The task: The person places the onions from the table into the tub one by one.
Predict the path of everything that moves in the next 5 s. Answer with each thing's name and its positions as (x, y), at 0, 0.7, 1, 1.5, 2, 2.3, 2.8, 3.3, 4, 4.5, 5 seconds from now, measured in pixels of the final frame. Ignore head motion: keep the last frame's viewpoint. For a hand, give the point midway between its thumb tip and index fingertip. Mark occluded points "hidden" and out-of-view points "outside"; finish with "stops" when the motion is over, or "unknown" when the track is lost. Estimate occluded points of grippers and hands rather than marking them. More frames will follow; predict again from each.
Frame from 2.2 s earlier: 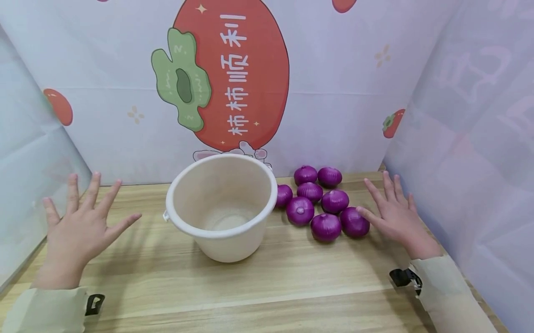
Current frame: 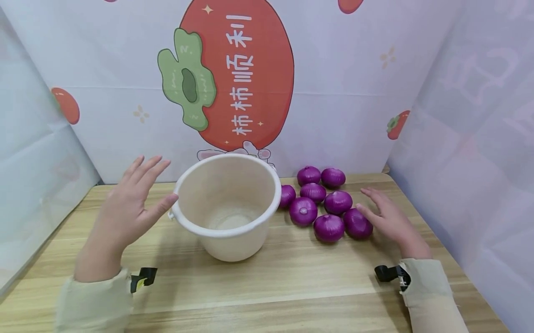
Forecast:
purple onion: (358, 223) (358, 223) (358, 223) (358, 223) (358, 221) (359, 221) (359, 221) (360, 221) (364, 214) (370, 211) (372, 208)
left hand: (171, 179) (189, 192) (192, 196) stops
right hand: (361, 198) (357, 207) (356, 211) (353, 214) (353, 216) (353, 217) (353, 218) (354, 219) (358, 211) (363, 208) (365, 206)

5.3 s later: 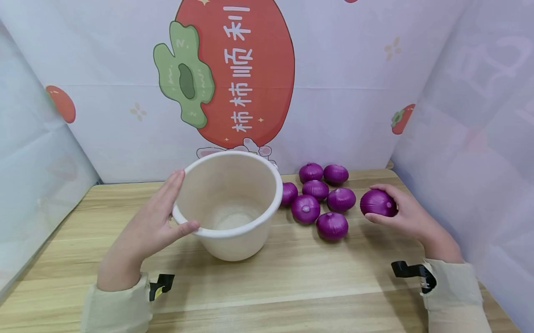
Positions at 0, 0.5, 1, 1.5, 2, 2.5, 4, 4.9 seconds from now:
purple onion: (378, 205) (375, 204) (368, 206) (356, 205) (347, 202) (342, 197) (313, 182) (279, 179)
right hand: (370, 202) (367, 203) (359, 205) (348, 204) (340, 201) (332, 196) (303, 182) (267, 179)

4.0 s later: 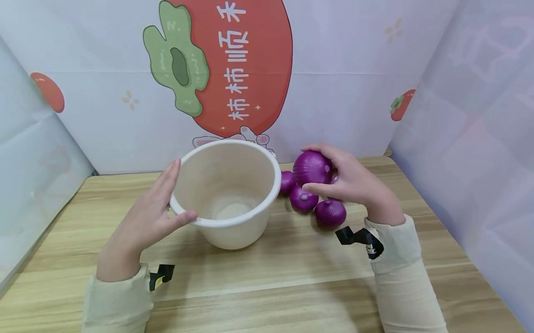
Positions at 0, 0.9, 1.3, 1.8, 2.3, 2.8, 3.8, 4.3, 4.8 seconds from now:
purple onion: (312, 170) (278, 168) (259, 178) (252, 181) (247, 187) (244, 189) (221, 216) stops
right hand: (302, 170) (266, 168) (247, 178) (241, 182) (235, 188) (233, 191) (240, 185) (248, 164) (269, 172)

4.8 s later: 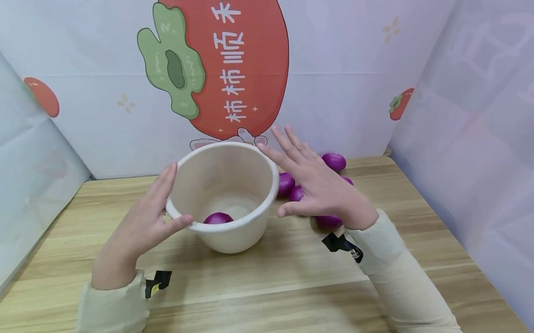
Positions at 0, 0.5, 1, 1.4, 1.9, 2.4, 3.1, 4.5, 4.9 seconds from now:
right hand: (266, 176) (281, 180) (295, 183) (303, 187) (312, 189) (318, 192) (321, 200) (318, 216) (320, 218)

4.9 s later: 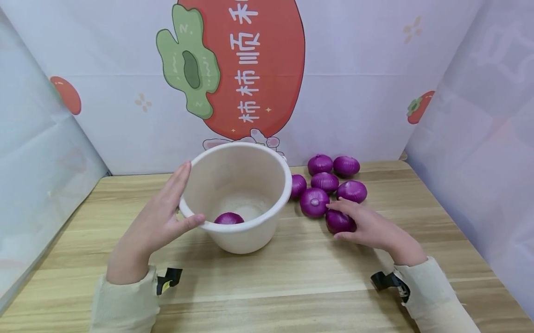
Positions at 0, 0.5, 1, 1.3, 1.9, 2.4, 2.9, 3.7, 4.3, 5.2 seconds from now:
purple onion: (340, 220) (341, 220) (342, 220) (342, 221) (342, 221) (342, 220) (343, 216) (343, 207) (342, 203) (338, 199)
right hand: (332, 223) (333, 223) (334, 223) (334, 224) (334, 223) (334, 221) (335, 218) (335, 209) (333, 204) (329, 201)

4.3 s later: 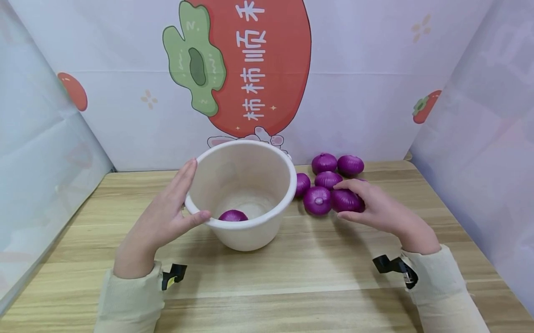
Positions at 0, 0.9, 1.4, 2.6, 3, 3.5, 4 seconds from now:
purple onion: (347, 201) (343, 196) (340, 194) (334, 190) (332, 190) stops
right hand: (337, 203) (333, 199) (331, 197) (325, 193) stops

